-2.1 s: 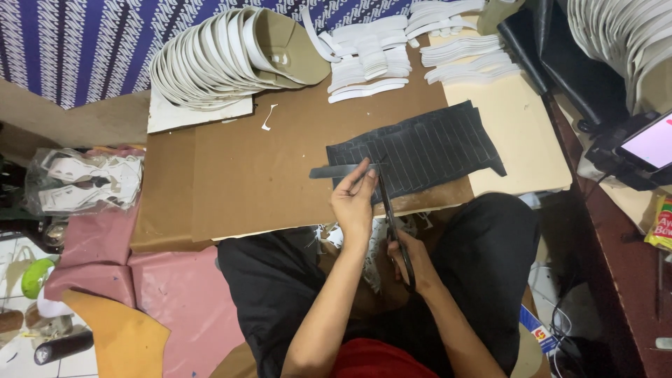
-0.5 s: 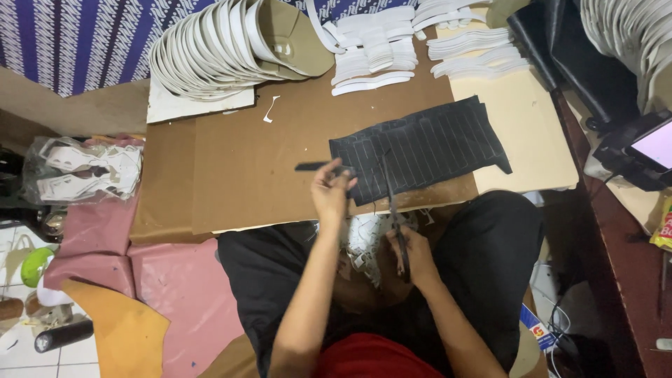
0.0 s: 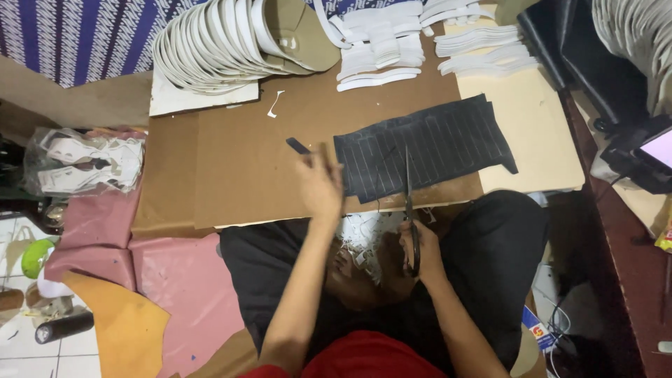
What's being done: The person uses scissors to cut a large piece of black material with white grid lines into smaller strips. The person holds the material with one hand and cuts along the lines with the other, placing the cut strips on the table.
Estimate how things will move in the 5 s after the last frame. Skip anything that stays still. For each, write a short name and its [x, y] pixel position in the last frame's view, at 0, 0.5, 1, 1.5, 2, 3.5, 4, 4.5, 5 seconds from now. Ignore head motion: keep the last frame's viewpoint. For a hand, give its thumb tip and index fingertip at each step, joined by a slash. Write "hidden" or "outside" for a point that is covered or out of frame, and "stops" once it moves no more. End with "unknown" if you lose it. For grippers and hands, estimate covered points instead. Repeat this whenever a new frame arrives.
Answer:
large black scissors: [410, 213] [416, 209] [420, 207] [424, 206] [426, 206] [424, 207] [405, 220] [387, 230] [383, 227]
left hand: [337, 167]/[319, 147] [388, 176]/[366, 153] [375, 164]/[369, 161] [379, 169]/[373, 162] [376, 171]/[371, 160] [366, 179]/[355, 176] [365, 178]/[364, 156] [363, 179]/[358, 157] [364, 184]/[356, 163]
right hand: [404, 230]/[399, 237] [412, 223]/[406, 238] [415, 220]/[409, 238] [421, 217]/[412, 235] [421, 214]/[411, 239] [421, 216]/[410, 238] [401, 229]/[400, 255] [388, 240]/[386, 265] [385, 232]/[383, 259]

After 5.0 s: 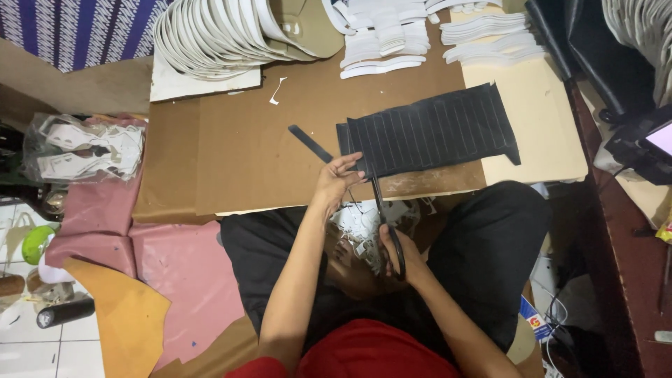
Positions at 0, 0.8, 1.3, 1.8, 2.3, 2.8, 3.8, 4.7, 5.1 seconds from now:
large black scissors: [383, 218] [379, 212] [379, 211] [380, 211] [379, 206] [377, 204] [374, 196] [373, 186] [371, 176]
left hand: [365, 175]/[358, 153] [368, 178]/[361, 156] [367, 179]/[362, 156] [365, 173]/[358, 153] [366, 179]/[358, 157] [363, 167]/[354, 148] [362, 163]/[351, 143] [357, 156]/[347, 135] [358, 157]/[347, 135]
right hand: [385, 223]/[383, 250] [381, 219]/[379, 247] [379, 217]/[380, 247] [376, 219]/[380, 249] [377, 210]/[380, 244] [375, 214]/[381, 245] [371, 204]/[377, 238] [370, 195]/[375, 228] [369, 182]/[371, 213]

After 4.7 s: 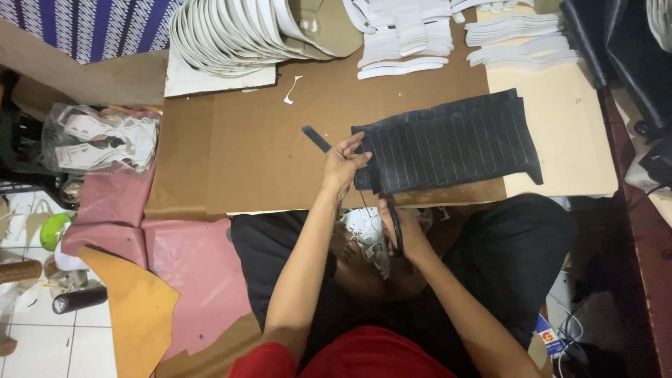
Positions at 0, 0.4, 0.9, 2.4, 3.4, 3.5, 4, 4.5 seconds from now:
large black scissors: [385, 191] [384, 180] [382, 181] [407, 225] [413, 228] [412, 228] [459, 169] [460, 152]
narrow black strip: hidden hidden hidden [380, 171] [380, 172] [380, 171] [386, 176] [394, 195]
left hand: [370, 158]/[361, 136] [371, 159]/[361, 136] [369, 158]/[359, 135] [378, 172]/[382, 174] [384, 165]/[387, 169] [382, 163]/[386, 168] [363, 167]/[361, 173] [414, 206]/[405, 182]
right hand: [382, 200]/[385, 233] [382, 186]/[382, 218] [377, 187]/[383, 223] [407, 256]/[400, 250] [403, 244]/[411, 255] [403, 243]/[413, 255] [398, 197]/[419, 186] [408, 186]/[433, 176]

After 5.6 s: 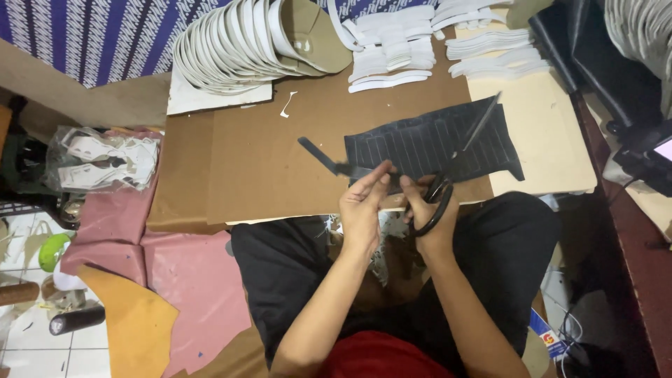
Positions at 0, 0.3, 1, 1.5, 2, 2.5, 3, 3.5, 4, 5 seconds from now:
large black scissors: [449, 166] [409, 217] [398, 218] [399, 218] [399, 218] [400, 221] [400, 219] [401, 222] [401, 224] [416, 173]
narrow black strip: [373, 174] [349, 169] [354, 177] [357, 184] [353, 174] [353, 171] [354, 168] [360, 160] [363, 149] [379, 205]
left hand: [388, 178]/[384, 164] [377, 170]/[369, 155] [387, 179]/[376, 163] [387, 181]/[375, 167] [384, 180]/[374, 166] [387, 179]/[377, 164] [389, 183]/[378, 165] [384, 179]/[372, 159] [384, 179]/[374, 157] [385, 211]/[384, 197]
right hand: [403, 178]/[418, 185] [400, 234]/[393, 225] [400, 236]/[385, 239] [401, 236]/[388, 214] [406, 235]/[392, 247] [405, 238]/[391, 254] [402, 235]/[391, 255] [406, 238]/[397, 259] [407, 237]/[399, 260] [395, 203]/[409, 194]

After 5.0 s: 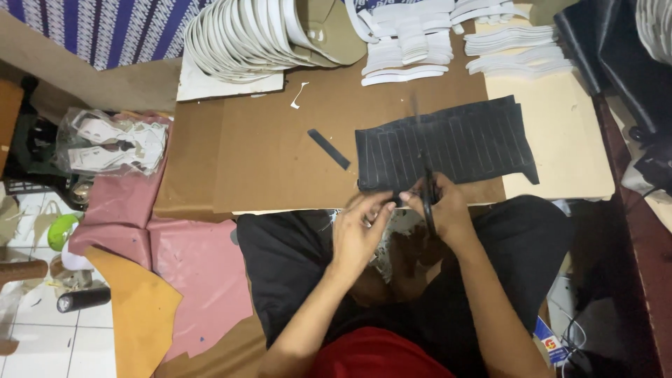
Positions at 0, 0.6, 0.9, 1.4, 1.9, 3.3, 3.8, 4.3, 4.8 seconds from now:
large black scissors: [427, 170] [424, 180] [422, 183] [421, 187] [428, 187] [464, 193] stops
narrow black strip: [388, 201] [323, 158] [323, 152] [335, 159] [317, 154] [318, 161] stops
left hand: [394, 207]/[394, 193] [312, 151]/[311, 155] [319, 143]/[316, 141] [332, 148]/[331, 148] [314, 149]/[313, 154] [396, 168]/[380, 148] [408, 171]/[396, 153] [366, 157]/[367, 145] [357, 146]/[359, 146]
right hand: [405, 199]/[419, 190] [400, 197]/[416, 202] [402, 202]/[417, 205] [401, 202]/[417, 210] [405, 200]/[421, 210] [453, 197]/[451, 211] [449, 198]/[447, 213] stops

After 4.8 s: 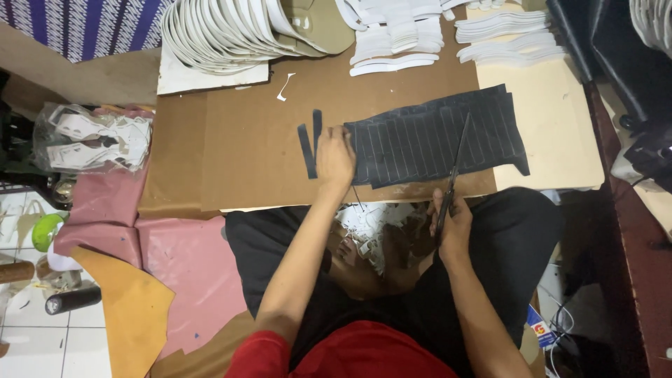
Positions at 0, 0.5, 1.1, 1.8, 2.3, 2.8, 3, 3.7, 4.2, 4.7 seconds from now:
large black scissors: [453, 178] [450, 180] [449, 180] [445, 180] [393, 222] [384, 213] [384, 214] [384, 211] [384, 211] [382, 200]
left hand: [346, 136]/[347, 135] [371, 150]/[374, 149] [379, 166]/[359, 154] [378, 170]/[373, 138] [366, 160]/[362, 140] [373, 178]/[368, 155] [374, 179]/[368, 156] [375, 179]/[370, 156] [374, 174]/[365, 150] [372, 176]/[364, 153]
right hand: [438, 190]/[436, 205] [436, 191]/[435, 206] [435, 190]/[433, 205] [433, 191]/[432, 208] [395, 232]/[389, 254] [381, 222]/[382, 247] [383, 221]/[383, 246] [385, 220]/[383, 247] [379, 221]/[383, 251] [381, 208]/[379, 241]

